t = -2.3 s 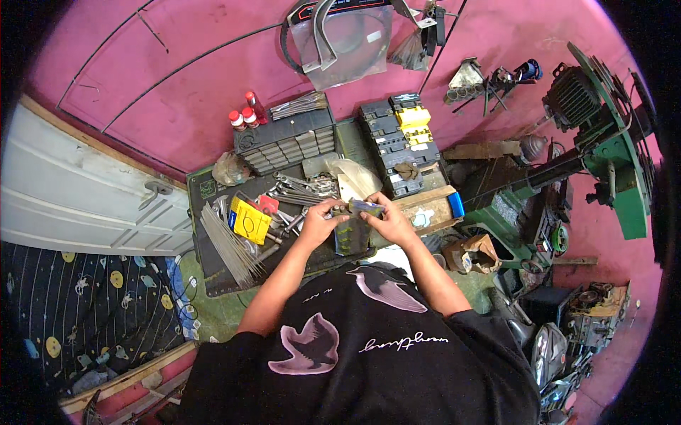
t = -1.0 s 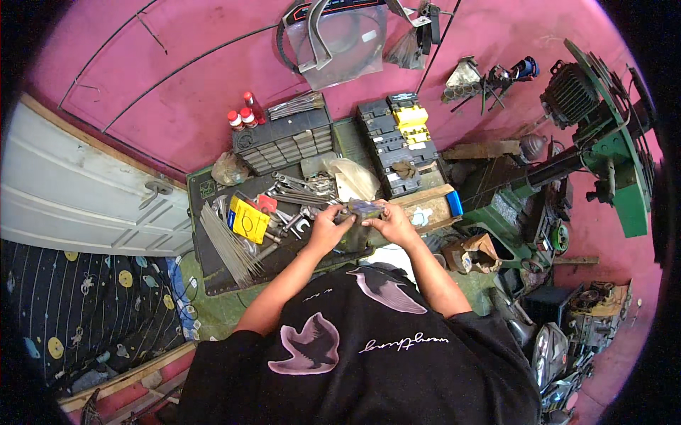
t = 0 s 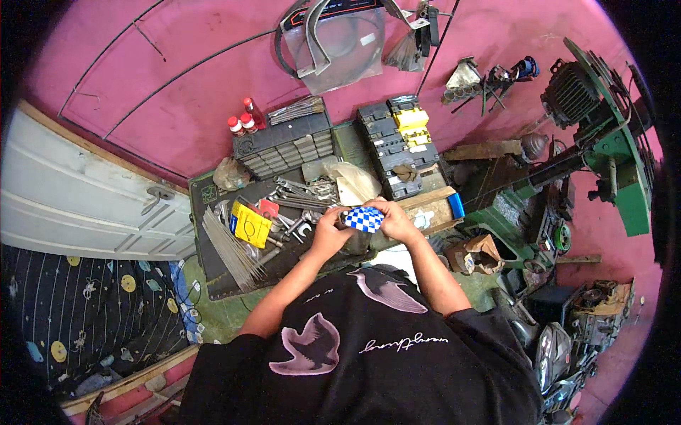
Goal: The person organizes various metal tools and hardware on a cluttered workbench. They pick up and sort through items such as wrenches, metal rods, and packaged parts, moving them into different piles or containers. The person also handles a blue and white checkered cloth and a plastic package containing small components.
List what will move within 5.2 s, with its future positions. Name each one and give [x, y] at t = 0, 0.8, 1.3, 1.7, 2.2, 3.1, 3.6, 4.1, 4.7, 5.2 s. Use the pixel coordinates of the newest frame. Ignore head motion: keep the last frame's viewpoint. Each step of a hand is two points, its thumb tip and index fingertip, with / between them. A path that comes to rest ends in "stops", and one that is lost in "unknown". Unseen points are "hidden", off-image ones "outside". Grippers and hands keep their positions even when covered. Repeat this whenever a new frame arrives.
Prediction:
blue and white checkered plastic package: [360, 226] [355, 222] [356, 225] [358, 226] [363, 223] [435, 216] [432, 211] stops
left hand: [356, 228]/[351, 212] [353, 227]/[350, 212] [354, 228]/[349, 216] [356, 230]/[353, 217] [351, 229]/[348, 220] [433, 206]/[429, 199] [433, 201]/[435, 194] [393, 236]/[395, 218] [328, 250]/[324, 240] [249, 264]/[227, 272]
right hand: [369, 221]/[362, 213] [364, 218]/[362, 202] [364, 224]/[364, 210] [363, 232]/[362, 219] [371, 219]/[370, 210] [452, 208]/[453, 214] [452, 208]/[459, 217] [462, 207]/[466, 212] [441, 208]/[456, 201] [334, 259]/[331, 247]

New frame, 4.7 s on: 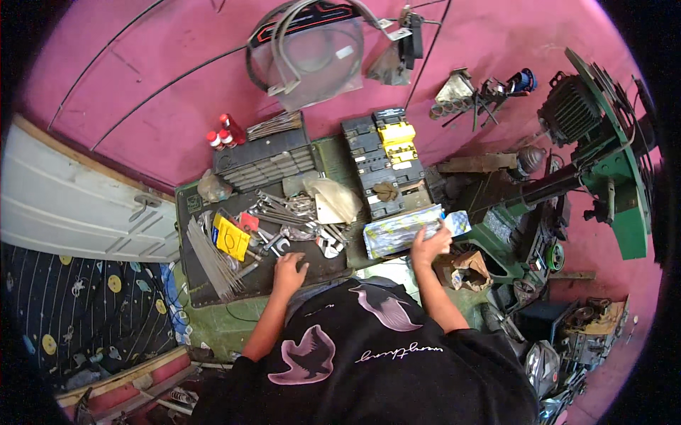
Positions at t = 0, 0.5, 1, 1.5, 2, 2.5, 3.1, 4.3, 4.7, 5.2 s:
bundle of grey welding rods: [212, 260] [212, 260] [213, 257] [207, 254] [208, 256] [209, 268] [235, 285] [238, 290] [235, 276] [236, 285]
left hand: [307, 266]/[303, 255] [230, 274]/[210, 280] [229, 265]/[225, 279] [236, 264]/[224, 273] [234, 267]/[233, 272] [237, 265]/[239, 270] [211, 278]/[214, 287] [215, 289]/[209, 293] [212, 273]/[207, 276] [216, 282]/[212, 285]
right hand: [424, 228]/[441, 222] [313, 274]/[310, 263] [256, 283]/[261, 268] [232, 297]/[242, 284] [237, 296]/[242, 277] [256, 292]/[254, 277] [285, 283]/[280, 276] [284, 277]/[282, 272] [283, 271]/[281, 265] [284, 277]/[282, 270]

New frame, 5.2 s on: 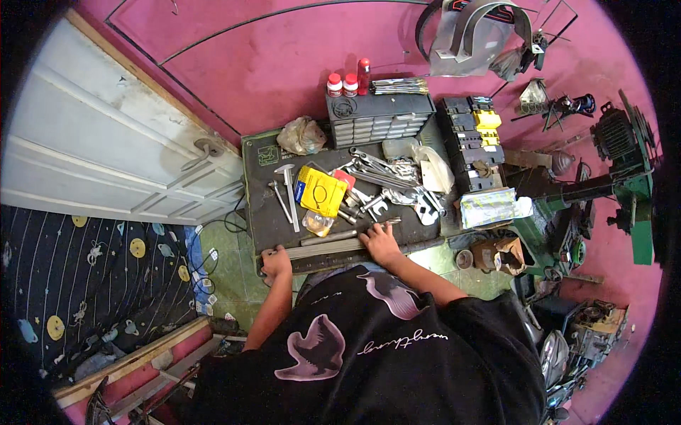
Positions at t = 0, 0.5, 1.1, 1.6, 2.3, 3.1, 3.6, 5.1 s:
long translucent plastic bag: [435, 167] [435, 167] [435, 167] [435, 167] [426, 197] [397, 239] [360, 215] [364, 211]
left hand: [280, 247]/[273, 250] [288, 254]/[267, 252] [289, 253]/[267, 252] [293, 245]/[272, 243] [427, 230]/[421, 215] [391, 239]/[387, 237] [354, 232]/[346, 231] [366, 221]/[358, 207]
right hand: [368, 243]/[363, 236] [368, 243]/[368, 226] [380, 245]/[380, 225] [411, 221]/[415, 202] [423, 214]/[429, 213] [409, 231]/[414, 227] [386, 226]/[388, 216] [432, 190]/[435, 161]

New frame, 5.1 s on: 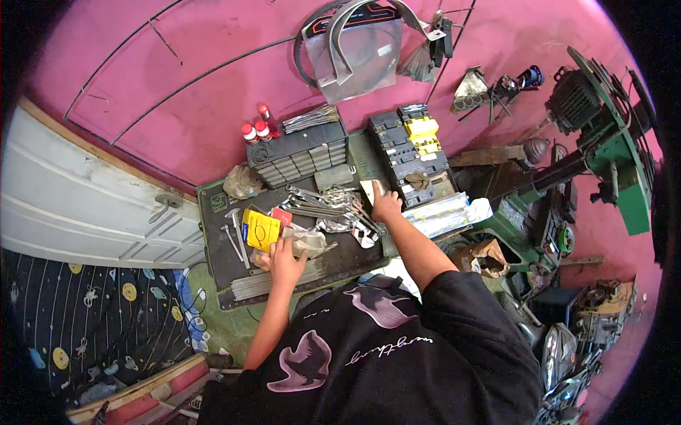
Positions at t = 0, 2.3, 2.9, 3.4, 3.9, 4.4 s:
long translucent plastic bag: [301, 243] [326, 266] [331, 260] [331, 255] [342, 244] [345, 243]
flat grey packet with white back: [372, 192] [308, 213] stops
left hand: [304, 252]/[293, 240] [303, 269]/[296, 260] [301, 269]/[299, 267] [298, 261]/[298, 254] [277, 264]/[273, 257] [265, 281]/[263, 272]
right hand: [377, 211]/[377, 181] [350, 254]/[359, 247] [354, 252]/[353, 257] [360, 243]/[361, 247] [365, 232]/[374, 219] [305, 266]/[304, 260]

